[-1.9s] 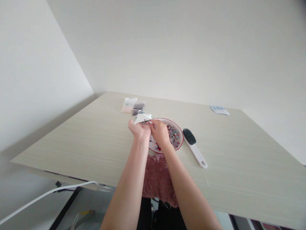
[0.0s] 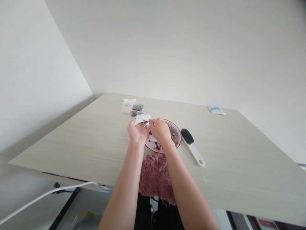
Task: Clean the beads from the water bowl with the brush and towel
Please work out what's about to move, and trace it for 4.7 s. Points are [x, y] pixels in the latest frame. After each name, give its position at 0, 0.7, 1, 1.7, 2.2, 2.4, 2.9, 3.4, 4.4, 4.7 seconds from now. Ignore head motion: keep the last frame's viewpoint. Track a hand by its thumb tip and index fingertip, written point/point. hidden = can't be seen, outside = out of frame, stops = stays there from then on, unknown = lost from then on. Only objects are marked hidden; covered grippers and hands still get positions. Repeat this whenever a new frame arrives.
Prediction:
white scrub brush with dark bristles: [192, 146] [192, 146] [192, 146] [192, 146] [192, 146] [192, 146] [195, 142] [197, 143] [164, 142] [164, 144]
left hand: [136, 119]/[142, 116] [156, 129]/[160, 127] [162, 149]/[162, 143] [163, 143]/[166, 143] [165, 133]/[165, 136] [162, 131]/[163, 131] [165, 128]/[166, 119] [159, 127]/[163, 123] stops
right hand: [150, 120]/[150, 127] [189, 132]/[187, 128] [192, 135]/[193, 132] [190, 135]/[188, 134] [189, 135]/[188, 134] [189, 135]/[188, 135] [186, 137]/[189, 132] [191, 145]/[191, 141] [162, 144]/[163, 129] [163, 144]/[164, 130]

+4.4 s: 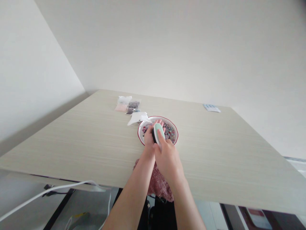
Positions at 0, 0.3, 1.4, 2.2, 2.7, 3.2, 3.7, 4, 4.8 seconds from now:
white scrub brush with dark bristles: [160, 139] [160, 140] [172, 131] [159, 141] [162, 134] [161, 136] [170, 127] [173, 128] [160, 139]
left hand: [154, 125]/[159, 120] [154, 124]/[160, 121] [159, 128]/[160, 121] [154, 123]/[159, 120] [156, 123]/[160, 121] [155, 123]/[160, 121] [157, 124]/[164, 120] [159, 128]/[160, 120] [155, 124]/[160, 120]
right hand: [158, 142]/[159, 126] [159, 141]/[161, 127] [171, 134]/[178, 121] [160, 142]/[162, 127] [161, 140]/[164, 127] [161, 139]/[164, 126] [166, 131]/[172, 119] [172, 133]/[180, 120] [160, 142]/[163, 128]

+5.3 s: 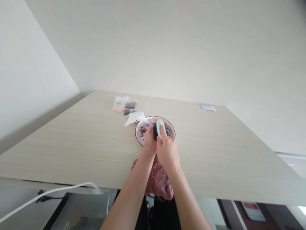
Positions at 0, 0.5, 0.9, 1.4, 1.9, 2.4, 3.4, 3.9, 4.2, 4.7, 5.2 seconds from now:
white scrub brush with dark bristles: [160, 134] [159, 134] [162, 129] [181, 135] [184, 144] [189, 147] [191, 154] stops
fluffy pink towel: [158, 176] [158, 176] [158, 176] [158, 176] [158, 176] [158, 176] [160, 176] [149, 167] [152, 168] [157, 170] [164, 157]
small handful of colored beads: hidden hidden hidden [154, 136] hidden hidden hidden hidden hidden [159, 164] [174, 151]
right hand: [159, 140]/[162, 127] [157, 140]/[159, 127] [160, 135]/[162, 122] [183, 131]/[184, 127] [187, 142]/[185, 139] [190, 147]/[188, 145] [167, 156]/[156, 156] [170, 151]/[159, 148] unknown

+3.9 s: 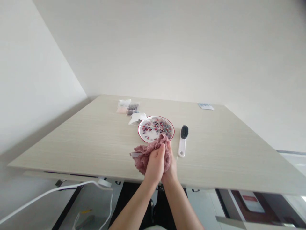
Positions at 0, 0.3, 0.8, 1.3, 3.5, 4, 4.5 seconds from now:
fluffy pink towel: [151, 153] [153, 154] [157, 156] [163, 145] [160, 138] [154, 141] [163, 138]
small handful of colored beads: hidden hidden [159, 154] [172, 142] hidden hidden hidden
left hand: [165, 144]/[171, 153] [169, 144]/[168, 159] [144, 138]/[163, 151] [138, 143]/[140, 135] [159, 141]/[159, 132] [156, 139]/[157, 131] [160, 142]/[160, 133]

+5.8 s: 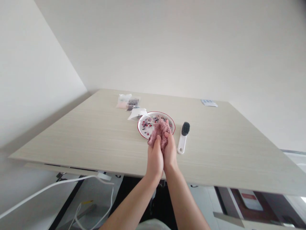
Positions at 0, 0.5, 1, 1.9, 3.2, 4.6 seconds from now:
fluffy pink towel: [161, 134] [157, 133] [161, 132] [165, 129] [177, 138] [157, 158]
small handful of colored beads: hidden hidden [160, 138] hidden hidden [132, 149]
right hand: [163, 136]/[162, 124] [163, 133]/[161, 123] [169, 134]/[169, 127] [166, 138]/[174, 124] [193, 131]/[191, 125] [151, 163]/[155, 150]

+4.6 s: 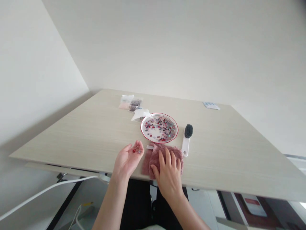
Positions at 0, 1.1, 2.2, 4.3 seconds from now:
white scrub brush with dark bristles: [187, 139] [187, 139] [187, 139] [183, 130]
small handful of colored beads: [136, 150] [142, 124] [143, 116] hidden
left hand: [134, 145]/[136, 141] [138, 120]/[143, 117] [138, 112]/[143, 108] unknown
right hand: [155, 165]/[159, 152] [153, 160]/[154, 156] [153, 161]/[154, 157] [179, 129]/[186, 122]

